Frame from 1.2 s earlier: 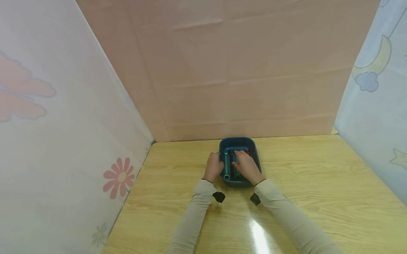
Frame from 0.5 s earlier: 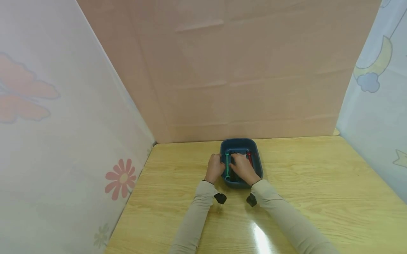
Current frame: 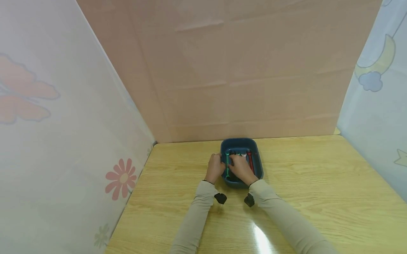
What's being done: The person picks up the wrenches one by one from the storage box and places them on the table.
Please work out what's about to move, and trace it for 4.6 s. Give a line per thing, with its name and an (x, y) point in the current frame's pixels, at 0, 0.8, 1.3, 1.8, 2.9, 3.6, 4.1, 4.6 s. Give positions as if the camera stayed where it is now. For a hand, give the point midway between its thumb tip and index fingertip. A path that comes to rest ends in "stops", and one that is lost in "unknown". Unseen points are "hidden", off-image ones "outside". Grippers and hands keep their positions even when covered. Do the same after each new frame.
right hand: (232, 164) (231, 169) (231, 170) stops

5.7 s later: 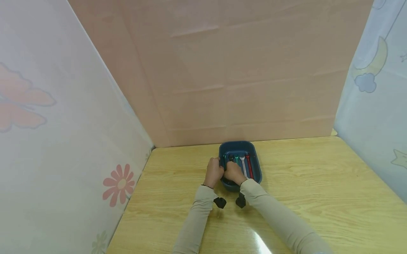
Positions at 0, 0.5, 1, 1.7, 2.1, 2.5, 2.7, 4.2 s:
green wrench: (225, 164) (225, 165) (228, 165) (229, 164) (230, 164) (231, 163) (232, 163) (236, 162)
right hand: (228, 174) (230, 174) (234, 174) (236, 173) (237, 172) (239, 172) (239, 172) (241, 168)

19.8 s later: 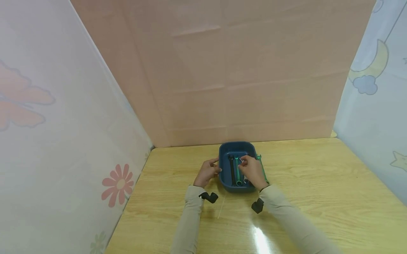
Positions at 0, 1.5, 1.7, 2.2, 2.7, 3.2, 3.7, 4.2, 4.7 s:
right hand: (243, 164) (235, 175) stops

